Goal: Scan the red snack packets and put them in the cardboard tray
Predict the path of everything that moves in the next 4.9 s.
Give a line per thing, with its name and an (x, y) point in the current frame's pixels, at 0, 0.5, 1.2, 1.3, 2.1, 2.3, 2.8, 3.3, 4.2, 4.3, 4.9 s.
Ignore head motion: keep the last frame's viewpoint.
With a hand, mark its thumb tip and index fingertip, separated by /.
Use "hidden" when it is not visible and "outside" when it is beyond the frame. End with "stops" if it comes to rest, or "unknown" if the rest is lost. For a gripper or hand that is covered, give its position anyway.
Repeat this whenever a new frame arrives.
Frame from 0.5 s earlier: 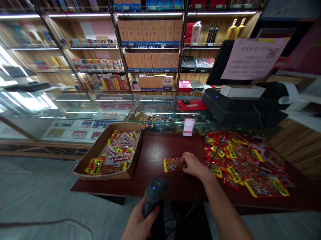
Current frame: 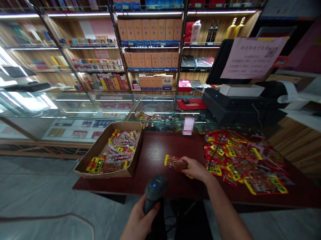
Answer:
handheld barcode scanner: (155, 190) (154, 189) (151, 191) (153, 190) (156, 190) (156, 190) (159, 188) (158, 188) (147, 191) (149, 190) (152, 189)
yellow-ended spicy strip packet: (178, 165) (174, 163) (110, 149) stops
small red snack packet: hidden hidden (210, 151) (211, 154) (177, 167) (173, 162) (175, 159) (172, 160) (124, 142) stops
small red snack packet: hidden hidden hidden hidden hidden hidden hidden hidden hidden (208, 152) (178, 160)
left hand: (161, 202)/(157, 201) (160, 201)/(156, 200) (157, 201)/(153, 202) (159, 200)/(156, 200) (162, 201)/(158, 200) (163, 201)/(159, 201) (164, 201)/(161, 201) (163, 202)/(161, 202) (154, 201)/(151, 204) (157, 199)/(154, 203) (159, 198)/(155, 202)
right hand: (184, 172)/(179, 164) (177, 170)/(174, 161) (194, 153)/(202, 147) (198, 156)/(204, 150) (183, 173)/(181, 163) (179, 166)/(178, 163) (177, 170)/(176, 164) (173, 171)/(172, 163) (177, 146)/(182, 140) (194, 152)/(204, 148) (178, 162)/(183, 157)

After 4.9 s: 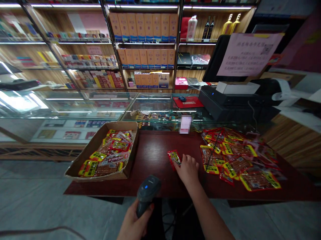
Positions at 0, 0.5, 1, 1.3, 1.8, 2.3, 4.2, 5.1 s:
small red snack packet: (175, 159) (170, 155) (171, 155) (171, 156) (118, 153) stops
yellow-ended spicy strip packet: (210, 161) (210, 161) (210, 161) (210, 161) (210, 161) (187, 160) (105, 150) (105, 150)
right hand: (176, 162)/(181, 156) (171, 158)/(170, 157) (174, 160)/(173, 155) (175, 160)/(174, 156) (144, 142)/(142, 135) (172, 165)/(177, 155) (144, 141)/(148, 132) (188, 157)/(188, 154)

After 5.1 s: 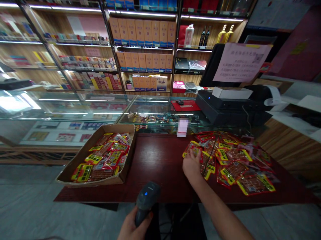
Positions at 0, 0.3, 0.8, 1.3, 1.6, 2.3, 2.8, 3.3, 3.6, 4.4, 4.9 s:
handheld barcode scanner: (146, 198) (148, 198) (148, 199) (149, 201) (147, 200) (142, 198) (142, 200) (142, 196) (143, 197) (135, 201) (143, 200)
small red snack packet: (195, 154) (184, 158) (179, 158) (166, 162) (163, 162) (111, 156) (111, 156) (111, 156) (111, 156) hidden hidden
yellow-ended spicy strip packet: (190, 149) (178, 156) (179, 157) (179, 157) (179, 157) (177, 156) (162, 167) (158, 164) (157, 165) (108, 151) hidden
yellow-ended spicy strip packet: (204, 161) (194, 165) (191, 169) (191, 169) (191, 169) (191, 169) (191, 169) (191, 169) (191, 169) (191, 169) (191, 174)
right hand: (186, 160)/(185, 157) (179, 160)/(180, 154) (180, 158)/(180, 153) (169, 163)/(168, 160) (166, 163)/(167, 158) (174, 156)/(176, 150) (167, 170)/(168, 151) (165, 169)/(165, 161) (164, 171)/(164, 164) (171, 162)/(172, 152) (189, 164)/(191, 156)

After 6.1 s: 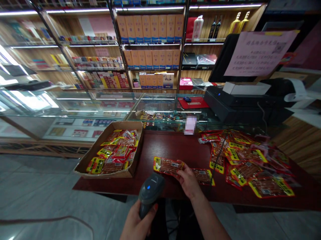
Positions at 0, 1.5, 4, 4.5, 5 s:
handheld barcode scanner: (151, 191) (156, 193) hidden hidden (171, 186)
yellow-ended spicy strip packet: (169, 167) (109, 146) stops
yellow-ended spicy strip packet: (201, 176) (190, 168) hidden hidden hidden
clear dark snack packet: hidden hidden (206, 133) (190, 171) (191, 173)
small red snack packet: hidden hidden hidden (207, 159) (214, 161)
left hand: (159, 201)/(155, 207) (164, 206)/(159, 210) unknown
right hand: (176, 170)/(178, 162) (192, 173)/(191, 166) (210, 135)/(205, 134) (194, 172)/(194, 155) (204, 176)/(196, 163)

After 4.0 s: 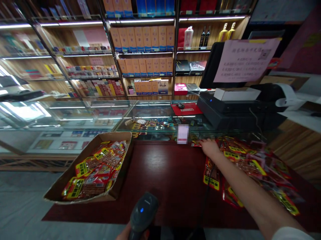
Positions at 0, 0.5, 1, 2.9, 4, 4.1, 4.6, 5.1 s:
handheld barcode scanner: hidden hidden (157, 214) (141, 211) (125, 206) (124, 202) (138, 213) (142, 217)
small red snack packet: hidden (191, 172) (196, 169) (197, 176) (149, 221) (150, 216) (165, 170) (166, 171)
clear dark snack packet: (200, 143) (184, 190) (182, 195) stops
small red snack packet: hidden (190, 180) (193, 182) (187, 186) stops
right hand: (203, 144)/(199, 143) (188, 190)/(187, 169) (197, 196)/(188, 179) (198, 182)/(196, 172) (153, 224)/(149, 195) (151, 217)/(156, 186) (169, 170)/(172, 161) (169, 171)/(171, 162)

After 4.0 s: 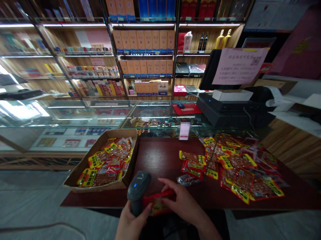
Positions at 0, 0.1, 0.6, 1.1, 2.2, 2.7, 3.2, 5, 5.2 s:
handheld barcode scanner: (138, 189) (137, 186) (149, 194) (153, 197) (144, 210) (143, 204) (148, 198) hidden hidden
small red snack packet: (159, 203) (159, 198) (170, 162) (170, 162) (137, 148) (123, 159) stops
clear dark snack packet: (187, 180) (187, 180) (187, 180) (187, 180) (187, 180) (186, 181) (172, 182) (121, 143) (121, 143)
left hand: (152, 201)/(144, 200) (152, 198)/(144, 197) (154, 206)/(152, 199) (154, 211)/(156, 207) (149, 228)/(147, 227) (149, 217)/(147, 220) (154, 211)/(151, 213) unknown
right hand: (163, 201)/(159, 179) (162, 195)/(164, 172) (174, 160)/(176, 153) (174, 162)/(175, 154) (142, 149)/(148, 139) (193, 185)/(185, 177) (178, 184)/(175, 174) (187, 161)/(188, 156) (186, 159)/(188, 153)

